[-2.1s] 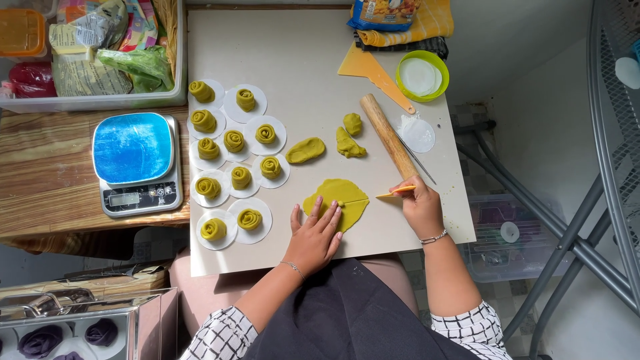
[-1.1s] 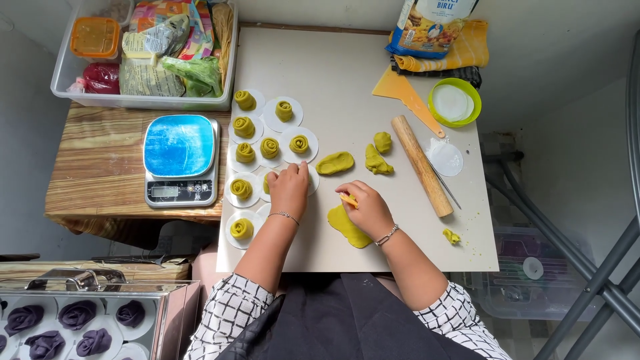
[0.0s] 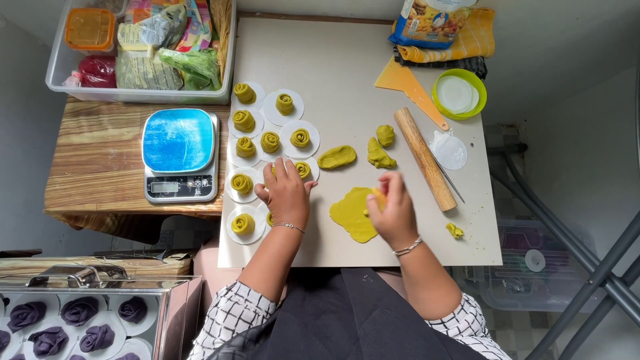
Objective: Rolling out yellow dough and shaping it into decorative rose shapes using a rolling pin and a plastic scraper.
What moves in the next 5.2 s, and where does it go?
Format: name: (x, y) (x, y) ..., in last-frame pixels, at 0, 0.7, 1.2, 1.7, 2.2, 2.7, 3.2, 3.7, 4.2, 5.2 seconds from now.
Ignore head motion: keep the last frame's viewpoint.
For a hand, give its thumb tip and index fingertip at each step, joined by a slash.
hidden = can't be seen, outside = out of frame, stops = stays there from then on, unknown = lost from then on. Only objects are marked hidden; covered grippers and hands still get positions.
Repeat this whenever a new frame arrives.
small yellow plastic scraper: (379, 197) (384, 193) (379, 196) (373, 179) (382, 168) (391, 233) (387, 228) (383, 228) (391, 252) (367, 207)
left hand: (313, 184)/(290, 165) (343, 243)/(340, 217) (340, 242)/(338, 218) (340, 241)/(339, 216) (336, 242)/(334, 218) (337, 241)/(336, 216) (337, 241)/(335, 216) (337, 241)/(336, 216) (337, 242)/(336, 219) (339, 248)/(343, 230)
right hand: (373, 196)/(380, 181) (384, 184)/(380, 187) (379, 189)/(372, 189) (369, 176)/(364, 179) (385, 163)/(376, 162) (395, 225)/(388, 224) (391, 221)/(384, 221) (385, 223)/(379, 223) (394, 244)/(387, 244) (368, 207)/(369, 208)

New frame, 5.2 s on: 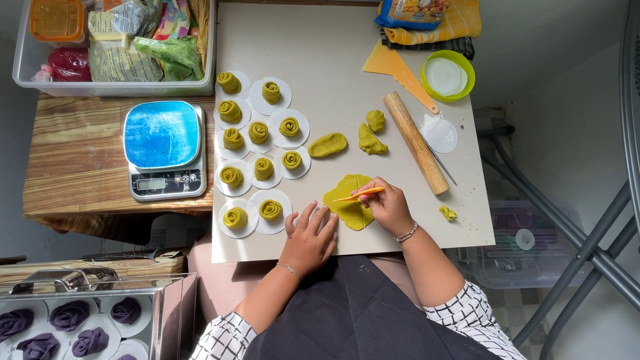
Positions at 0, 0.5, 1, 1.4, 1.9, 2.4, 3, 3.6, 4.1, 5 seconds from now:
small yellow plastic scraper: (360, 194) (350, 199) (342, 201) (319, 209) (428, 190) (434, 209) (421, 194) (414, 197) (387, 254) (353, 232)
left hand: (333, 236)/(337, 219) (333, 235)/(335, 217) (331, 233)/(327, 227) (331, 234)/(328, 224) (331, 231)/(334, 211) (331, 229)/(333, 206) (335, 229)/(329, 205) (336, 229)/(328, 204) (334, 228)/(326, 207) (322, 225)/(326, 207)
right hand: (361, 193)/(361, 195) (348, 197)/(353, 200) (341, 199)/(344, 204) (319, 205)/(320, 208) (435, 188)/(449, 180) (443, 208)/(456, 210) (432, 204)/(443, 210) (416, 211)/(427, 207) (393, 266)/(396, 261) (361, 239)/(364, 234)

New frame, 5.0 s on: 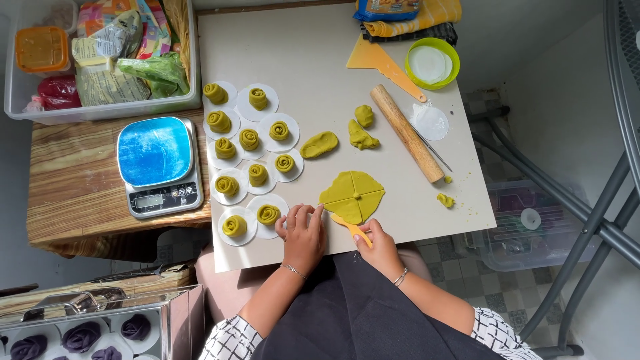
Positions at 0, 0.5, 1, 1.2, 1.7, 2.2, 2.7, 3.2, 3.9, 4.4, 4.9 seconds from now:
small yellow plastic scraper: (351, 228) (357, 230) (370, 229) (411, 188) (414, 193) stops
left hand: (318, 224)/(320, 206) (328, 208)/(337, 202) (330, 204)/(336, 203) (330, 205)/(337, 202) (335, 204)/(338, 201) (345, 201)/(346, 196) (354, 200)/(354, 194) (353, 200)/(354, 191) (352, 200)/(354, 189) (352, 199)/(354, 188) (352, 200)/(352, 182)
right hand: (359, 235)/(362, 230) (361, 233)/(361, 227) (385, 237)/(380, 229) (416, 205)/(419, 192) (340, 224)/(355, 204) (366, 201)/(366, 199) (370, 191)/(367, 190) (365, 195)/(373, 194) (363, 201)/(365, 191) (362, 203)/(362, 190) (360, 202)/(360, 192)

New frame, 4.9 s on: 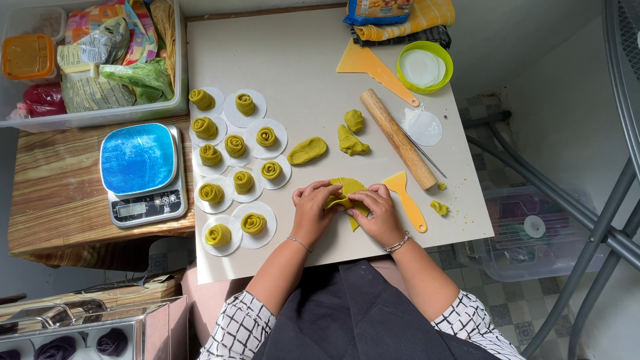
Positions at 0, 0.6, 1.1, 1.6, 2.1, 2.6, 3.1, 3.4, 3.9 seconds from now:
left hand: (341, 205)/(340, 187) (341, 208)/(337, 204) (340, 208)/(337, 204) (333, 203)/(335, 186) (335, 202)/(326, 203) (338, 213)/(340, 205) (337, 217)/(333, 194) (339, 211)/(333, 189) (340, 207)/(331, 187)

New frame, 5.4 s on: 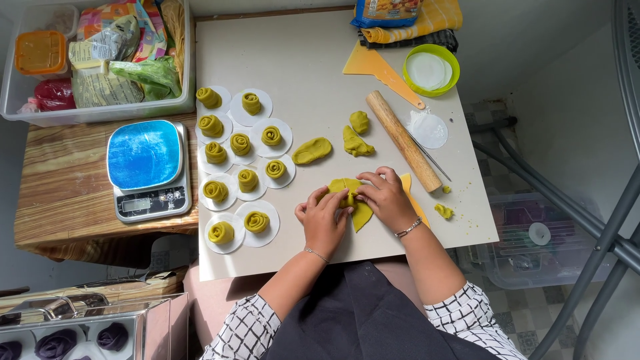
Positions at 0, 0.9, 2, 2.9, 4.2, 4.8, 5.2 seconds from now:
right hand: (358, 194)/(358, 192) (362, 205)/(358, 202) (368, 213)/(361, 204) (369, 223)/(368, 201) (369, 221)/(371, 199) (364, 223)/(366, 201) (362, 223)/(363, 201)

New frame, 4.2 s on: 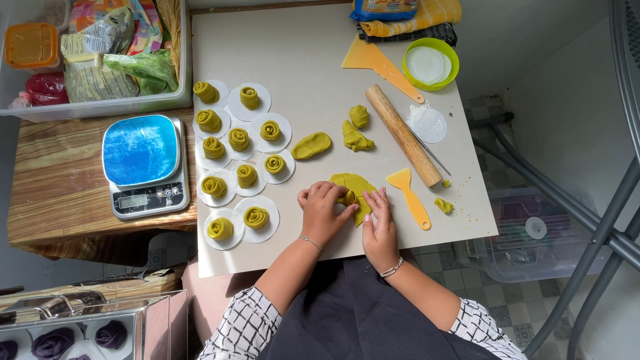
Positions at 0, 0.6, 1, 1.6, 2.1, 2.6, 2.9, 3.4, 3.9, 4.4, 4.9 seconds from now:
left hand: (354, 206)/(346, 192) (353, 204)/(347, 192) (352, 203)/(347, 192) (353, 202)/(347, 191) (353, 203)/(347, 192) (352, 202)/(348, 193) (344, 196)/(345, 192) (351, 199)/(347, 193) (347, 196)/(347, 193) (336, 194)/(340, 190) (352, 201)/(348, 192)
right hand: (367, 217)/(370, 194) (362, 219)/(364, 197) (360, 219)/(362, 196) (359, 218)/(361, 194) (358, 218)/(360, 195) (362, 218)/(360, 198) (368, 216)/(367, 196) (365, 217)/(360, 200) (366, 218)/(361, 199) (369, 220)/(362, 202) (395, 205)/(401, 197)

